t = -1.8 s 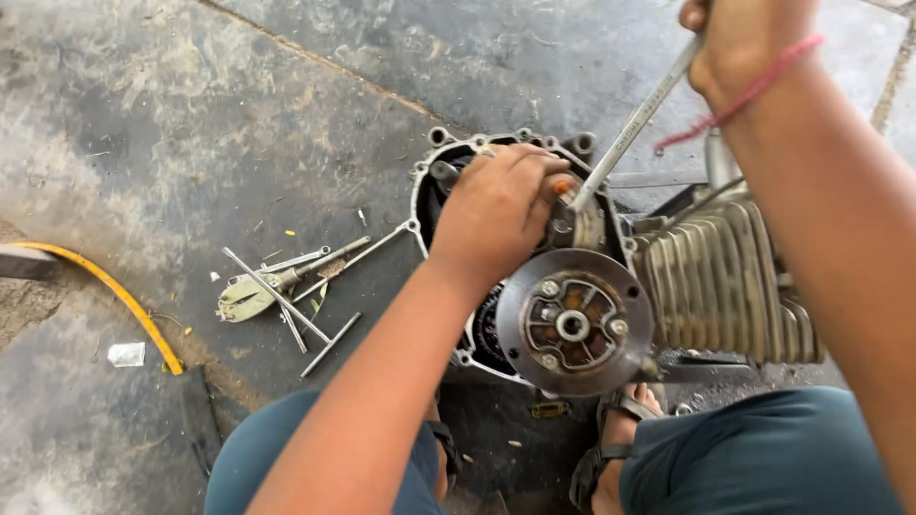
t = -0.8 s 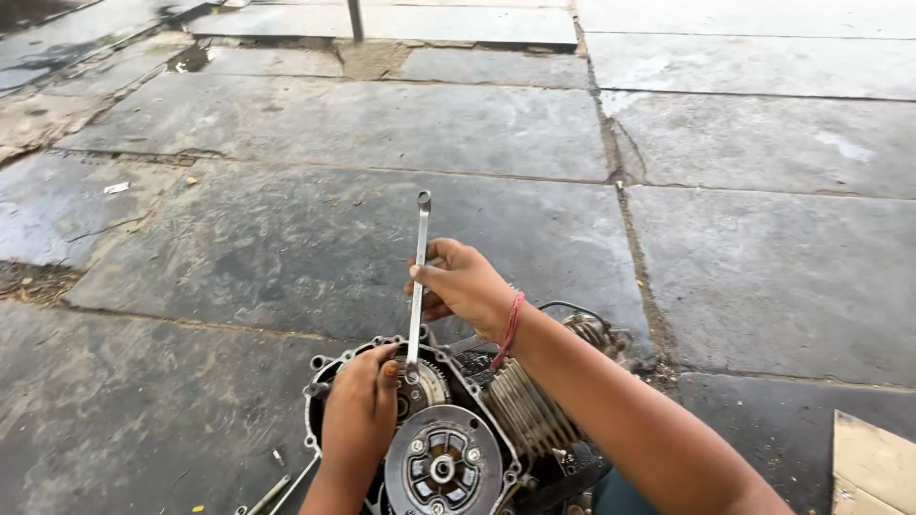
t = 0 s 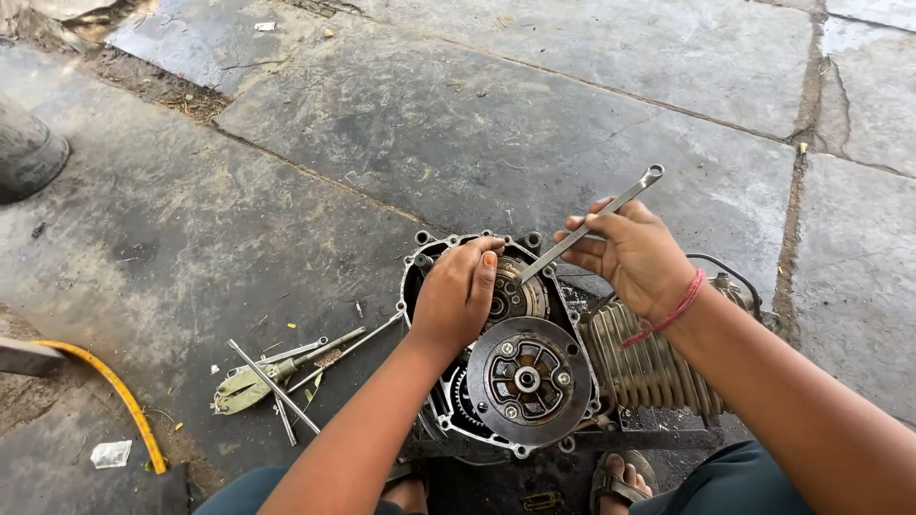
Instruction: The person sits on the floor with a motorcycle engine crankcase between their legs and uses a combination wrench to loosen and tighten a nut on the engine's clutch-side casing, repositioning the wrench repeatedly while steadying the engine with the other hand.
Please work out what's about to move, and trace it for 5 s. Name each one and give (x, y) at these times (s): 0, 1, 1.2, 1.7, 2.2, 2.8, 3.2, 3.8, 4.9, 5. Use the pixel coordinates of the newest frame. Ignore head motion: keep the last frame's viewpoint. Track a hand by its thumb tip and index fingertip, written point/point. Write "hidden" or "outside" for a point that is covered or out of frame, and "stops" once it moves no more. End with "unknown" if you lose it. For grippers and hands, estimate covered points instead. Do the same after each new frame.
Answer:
long steel ring wrench: (587, 226) (578, 220) (574, 220) (572, 228) (568, 231) (547, 213) (578, 221) (570, 217) (569, 204) (572, 204)
left hand: (490, 255)/(499, 244) (491, 275)/(502, 247) (496, 275)/(502, 247) (497, 280)/(506, 250) (502, 283)/(509, 256) (500, 284)/(506, 232) (494, 292)/(494, 263) (490, 275)/(482, 251) (473, 270)/(476, 251) (472, 270)/(476, 251)
right hand: (596, 212)/(602, 206) (583, 208)/(591, 200) (579, 209)/(587, 202) (578, 219)/(582, 214) (572, 223)/(573, 225) (549, 202)/(553, 196) (575, 216)/(579, 211) (596, 178)/(583, 183) (617, 128)/(591, 176) (620, 129)/(597, 182)

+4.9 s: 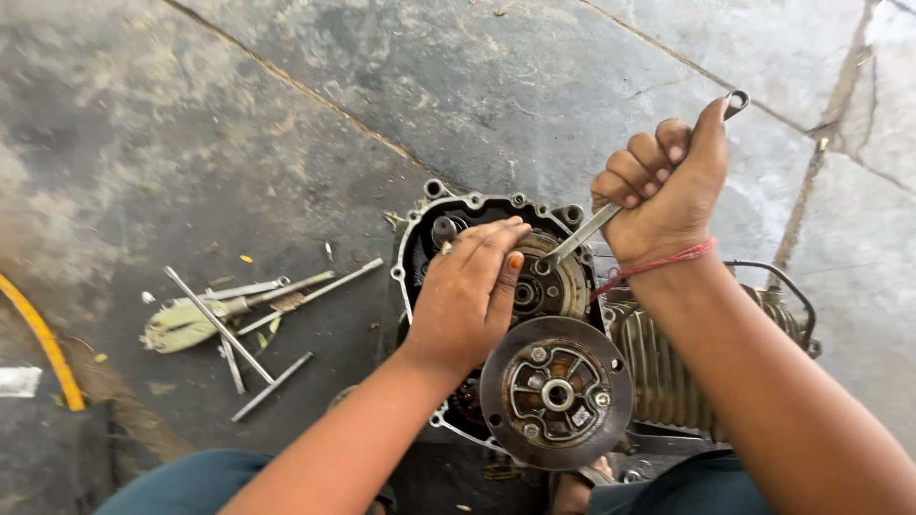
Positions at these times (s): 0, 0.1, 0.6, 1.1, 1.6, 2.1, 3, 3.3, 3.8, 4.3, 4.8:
long steel ring wrench: (637, 186) (641, 187) (663, 199) (648, 187) (644, 191) (649, 194) (656, 168) (651, 173) (639, 178) (546, 164) (689, 225)
left hand: (522, 254)/(525, 226) (521, 252)/(524, 226) (535, 260)/(527, 228) (520, 249)/(530, 224) (544, 260)/(536, 236) (542, 257)/(542, 236) (528, 244)/(533, 228) (527, 245)/(535, 227) (533, 250)/(535, 222) (542, 253)/(530, 207) (524, 274)/(514, 219)
right hand: (730, 101)/(680, 158) (737, 104)/(684, 167) (735, 132)/(699, 180) (695, 117)/(680, 158) (691, 161)/(657, 166) (668, 197)/(699, 198) (578, 213)/(618, 199) (558, 226)/(612, 183) (574, 235)/(625, 193) (525, 207)/(544, 163) (656, 205)/(678, 238)

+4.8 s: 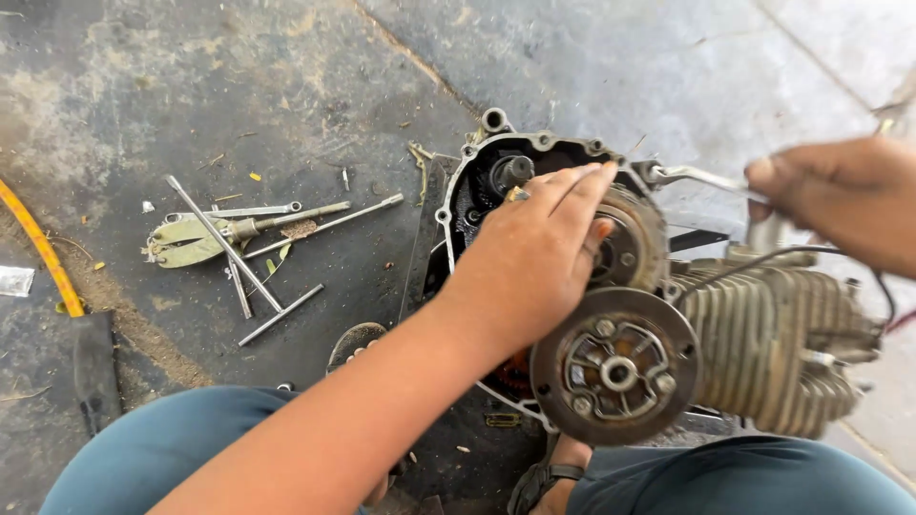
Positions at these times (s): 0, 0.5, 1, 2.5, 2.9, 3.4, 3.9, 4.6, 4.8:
long steel ring wrench: (780, 197) (741, 315) (723, 279) (680, 263) (707, 276) (700, 277) (693, 273) (684, 250) (692, 250)
left hand: (599, 227)/(598, 160) (565, 276)/(554, 199) (560, 238)/(556, 215) (581, 202)/(516, 198) (591, 206)/(519, 206) (582, 213)/(521, 202) (567, 217)/(510, 204) stops
right hand: (748, 169)/(760, 212) (761, 323)/(756, 367) (729, 286)/(745, 300) (687, 257)/(711, 285) (727, 281)/(747, 292) (721, 285)/(739, 296) (715, 272)/(738, 263) (837, 187)/(798, 206) (906, 184)/(847, 207)

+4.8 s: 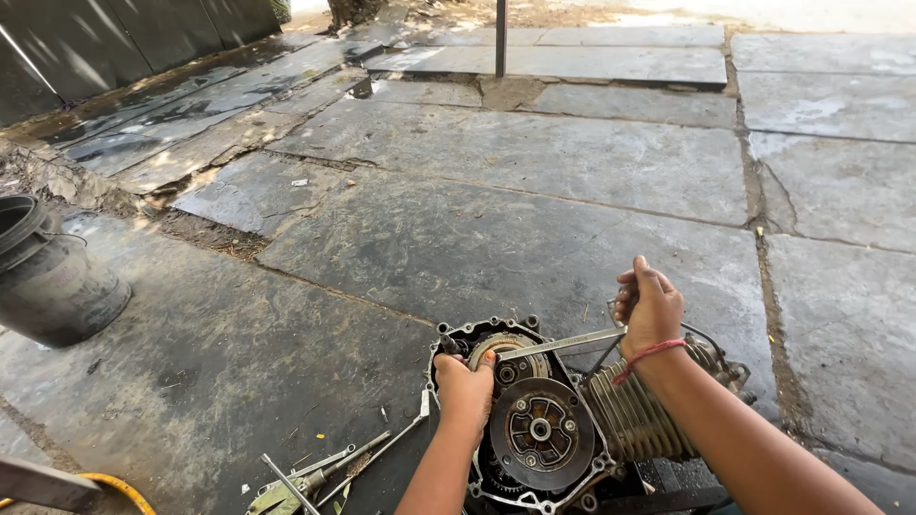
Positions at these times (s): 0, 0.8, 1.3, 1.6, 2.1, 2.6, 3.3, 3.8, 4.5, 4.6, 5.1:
long steel ring wrench: (572, 340) (568, 341) (566, 343) (568, 336) (561, 304) (527, 281) (487, 243) (564, 299) (559, 317) (559, 311) (550, 316)
left hand: (491, 353)/(460, 362) (493, 388)/(460, 356) (498, 383)/(467, 360) (548, 362)/(490, 332) (548, 367)/(488, 329) (489, 365)/(468, 352) (470, 349)/(473, 352) (478, 354)/(476, 356) (496, 367)/(477, 365) (499, 368)/(472, 363) (501, 380)/(469, 374)
right hand: (641, 259)/(627, 281) (632, 259)/(617, 282) (621, 261)/(605, 285) (619, 258)/(603, 282) (609, 211)/(595, 236) (546, 188)/(539, 206) (482, 196)/(477, 204) (605, 254)/(596, 258) (591, 271)/(589, 277) (589, 268)/(588, 275) (578, 256)/(583, 275)

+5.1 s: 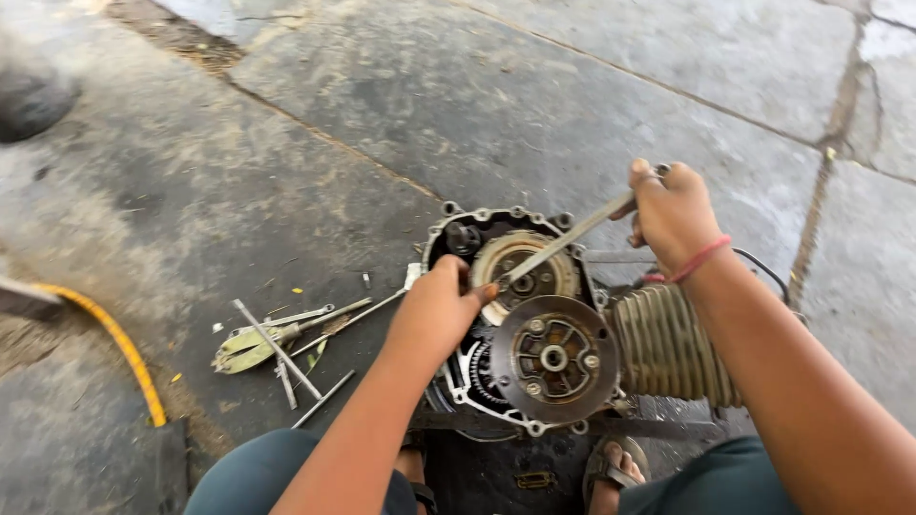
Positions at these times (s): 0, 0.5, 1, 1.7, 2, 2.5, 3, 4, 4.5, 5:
long steel ring wrench: (582, 227) (587, 226) (498, 196) (547, 167) (602, 229) (580, 222) (573, 221) (604, 227) (606, 233) (562, 204)
left hand: (508, 293)/(471, 276) (485, 319)/(464, 296) (476, 311)/(470, 290) (488, 307)/(481, 298) (514, 302)/(479, 296) (516, 295)/(474, 285) (522, 310)/(474, 283) (514, 296)/(479, 284) stops
right hand: (644, 158)/(640, 185) (632, 146)/(630, 161) (448, 119)/(472, 137) (538, 70)/(553, 94) (625, 137)/(621, 158) (608, 125)/(604, 144) (588, 133)/(594, 150) (660, 148)/(650, 164) (674, 165)/(665, 181) (587, 128)/(588, 139)

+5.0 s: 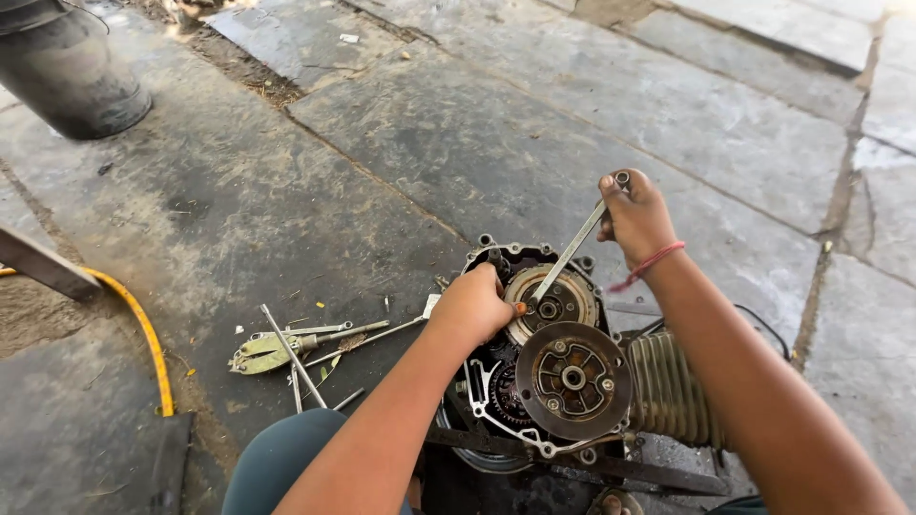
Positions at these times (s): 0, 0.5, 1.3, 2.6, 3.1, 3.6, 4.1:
long steel ring wrench: (575, 242) (612, 335) (607, 292) (607, 302) (611, 325) (497, 388) (487, 389)
left hand: (523, 312)/(491, 299) (523, 305)/(495, 298) (514, 295)/(497, 305) (522, 306)/(493, 308) (524, 308)/(492, 302) stops
right hand: (602, 181)/(602, 191) (680, 354)/(679, 368) (673, 272)/(668, 284) (655, 283)/(667, 288) (667, 326)/(674, 342) (518, 455)/(518, 447) (460, 419)/(476, 423)

